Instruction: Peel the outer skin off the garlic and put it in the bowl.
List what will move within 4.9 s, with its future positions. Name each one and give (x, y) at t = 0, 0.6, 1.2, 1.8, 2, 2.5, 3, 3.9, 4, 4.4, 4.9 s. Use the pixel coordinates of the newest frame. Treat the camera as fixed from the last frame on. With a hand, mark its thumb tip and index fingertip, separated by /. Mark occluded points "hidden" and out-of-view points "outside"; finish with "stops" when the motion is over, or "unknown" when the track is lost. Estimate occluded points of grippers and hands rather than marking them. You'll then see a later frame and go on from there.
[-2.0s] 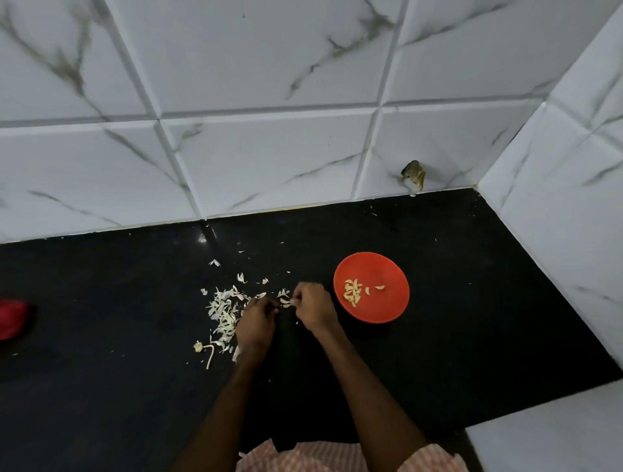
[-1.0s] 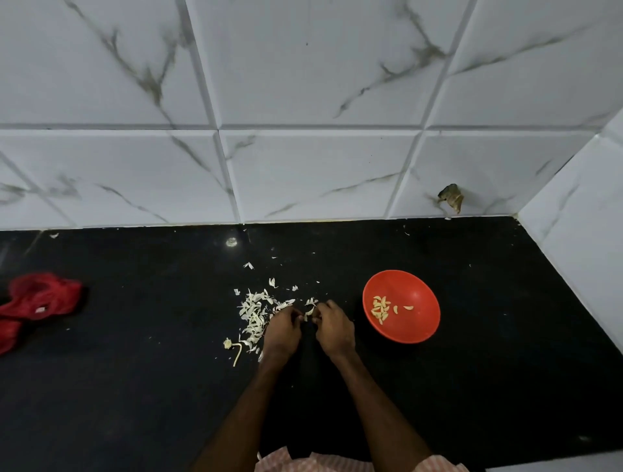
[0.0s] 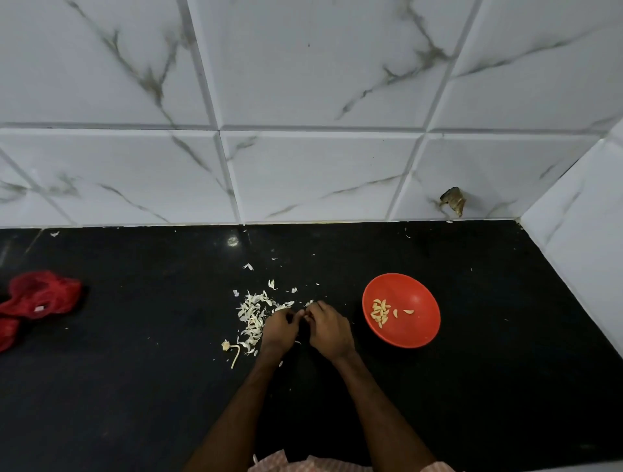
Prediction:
small garlic clove: (303, 311) (303, 312) (308, 297) (307, 296) (307, 297) (311, 291) (306, 288) (310, 279) (308, 283) (316, 282) (312, 278)
left hand: (301, 311)/(300, 323) (300, 314)/(306, 324) (308, 297)/(308, 305) (303, 302)/(306, 305) (304, 299)/(305, 309) (307, 294)/(310, 299) (302, 295)/(306, 300) (307, 283)/(306, 292) (306, 286)/(306, 294) (312, 283)/(316, 293) (307, 278)/(309, 287)
right hand: (310, 317)/(308, 313) (309, 315)/(305, 313) (312, 297)/(312, 297) (309, 300)/(307, 299) (309, 300)/(307, 298) (317, 292)/(313, 292) (309, 294)/(309, 299) (312, 284)/(310, 281) (314, 286)/(311, 283) (319, 275)/(314, 294) (314, 275)/(311, 278)

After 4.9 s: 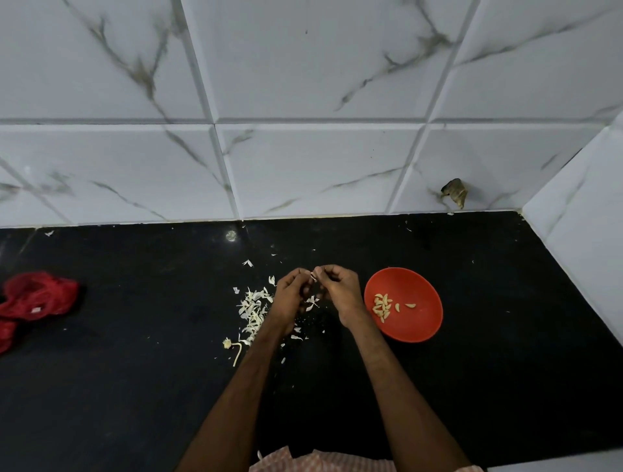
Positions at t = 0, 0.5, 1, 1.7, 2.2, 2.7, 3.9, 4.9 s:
left hand: (309, 275)/(311, 284) (309, 277)/(313, 286) (302, 289)/(300, 290) (308, 278)/(308, 279) (312, 281)/(309, 286) (310, 283)/(308, 294) (310, 276)/(311, 276) (313, 273)/(315, 274)
right hand: (315, 271)/(313, 274) (316, 273)/(311, 273) (314, 271)/(312, 272) (316, 278)/(315, 272) (316, 277)/(315, 276) (311, 279)/(310, 279) (316, 275)/(316, 270) (317, 271)/(323, 257)

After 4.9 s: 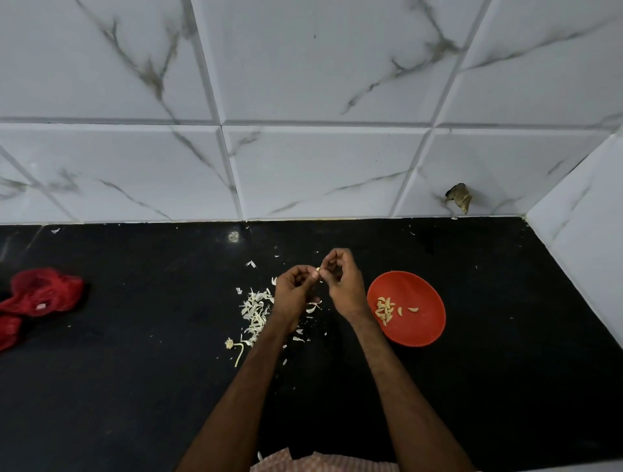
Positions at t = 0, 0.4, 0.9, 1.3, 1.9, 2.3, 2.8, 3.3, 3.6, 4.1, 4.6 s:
left hand: (316, 275)/(318, 276) (319, 278)/(321, 279) (320, 276)/(325, 276) (313, 274)/(317, 273) (307, 271)/(310, 267) (311, 270)/(313, 270) (312, 271)/(315, 270) (311, 268)/(313, 267) (310, 270)/(312, 270) (306, 269)/(310, 268) (304, 270)/(309, 266)
right hand: (321, 273)/(326, 259) (328, 280)/(320, 264) (326, 281)/(320, 266) (324, 272)/(321, 262) (321, 268)/(315, 267) (319, 271)/(319, 271) (315, 274)/(316, 272) (318, 271)/(317, 269) (320, 274)/(319, 267) (315, 273)/(311, 265) (321, 273)/(318, 269)

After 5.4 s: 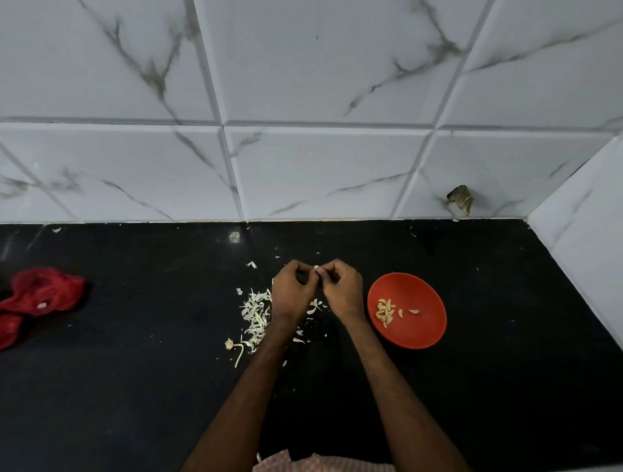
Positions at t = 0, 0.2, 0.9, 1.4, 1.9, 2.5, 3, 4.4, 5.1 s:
left hand: (316, 270)/(313, 273) (312, 272)/(311, 275) (312, 275)/(308, 278) (316, 271)/(315, 278) (314, 274)/(308, 277) (310, 267)/(312, 271) (305, 267)/(308, 271) (285, 306)/(288, 303) (300, 314)/(300, 322)
right hand: (319, 272)/(318, 273) (317, 274)/(314, 273) (314, 278)/(314, 278) (321, 276)/(319, 271) (319, 279)/(314, 273) (318, 271)/(315, 263) (321, 275)/(318, 263) (316, 314)/(311, 303) (309, 308)/(305, 308)

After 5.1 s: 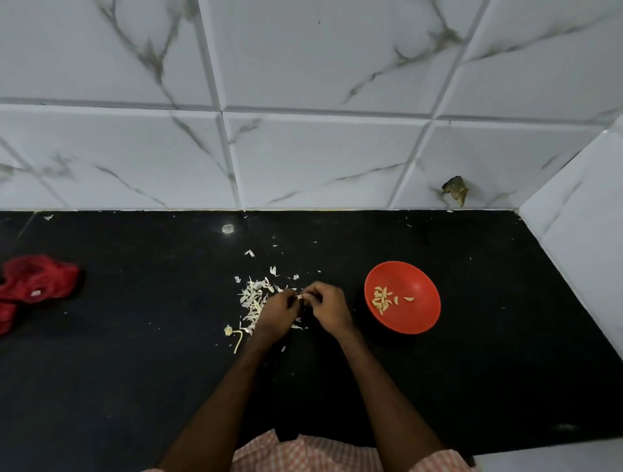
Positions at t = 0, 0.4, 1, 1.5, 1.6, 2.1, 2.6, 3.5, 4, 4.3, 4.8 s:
curved garlic clove: (299, 297) (299, 295) (296, 292) (300, 289) (300, 289) (306, 285) (306, 282) (303, 274) (309, 271) (303, 269) (309, 270)
left hand: (298, 301)/(298, 309) (294, 297)/(294, 307) (291, 295)/(292, 304) (302, 289)/(298, 303) (304, 290)/(299, 303) (305, 290)/(297, 303) (304, 285)/(310, 296) (302, 276)/(306, 287) (292, 269)/(297, 288) (301, 274)/(300, 275) (306, 275)/(304, 277)
right hand: (307, 296)/(303, 295) (307, 291)/(300, 290) (308, 291)/(302, 287) (306, 289)/(307, 296) (307, 289)/(307, 296) (309, 290)/(307, 294) (310, 283)/(309, 287) (307, 276)/(305, 274) (316, 270)/(312, 271) (310, 271)/(307, 271) (314, 270)/(312, 270)

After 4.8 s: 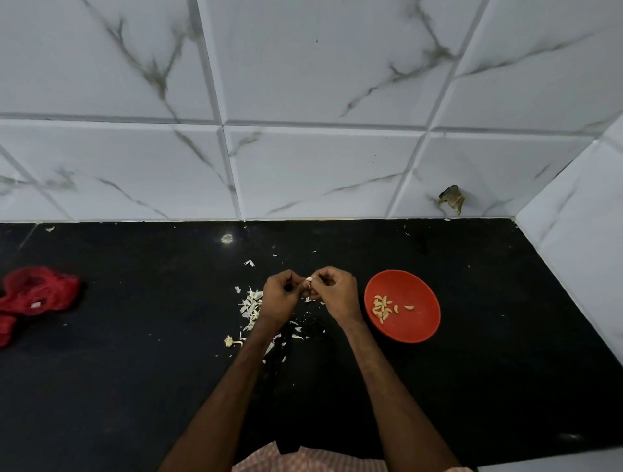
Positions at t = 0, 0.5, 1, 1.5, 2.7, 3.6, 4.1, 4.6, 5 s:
curved garlic clove: (309, 279) (309, 275) (304, 264) (299, 263) (307, 264) stops
left hand: (306, 284)/(304, 287) (308, 281)/(309, 282) (302, 269)/(308, 276) (299, 269)/(305, 272) (301, 261)/(308, 274) (298, 259)/(307, 272) (297, 257)/(303, 273) (291, 264)/(290, 261) (301, 264)/(303, 269)
right hand: (314, 279)/(312, 280) (313, 274)/(310, 277) (313, 269)/(310, 273) (315, 270)/(321, 280) (312, 264)/(309, 260) (306, 261)/(307, 259) (308, 264)/(311, 253) (311, 265)/(316, 252) (309, 266)/(309, 262)

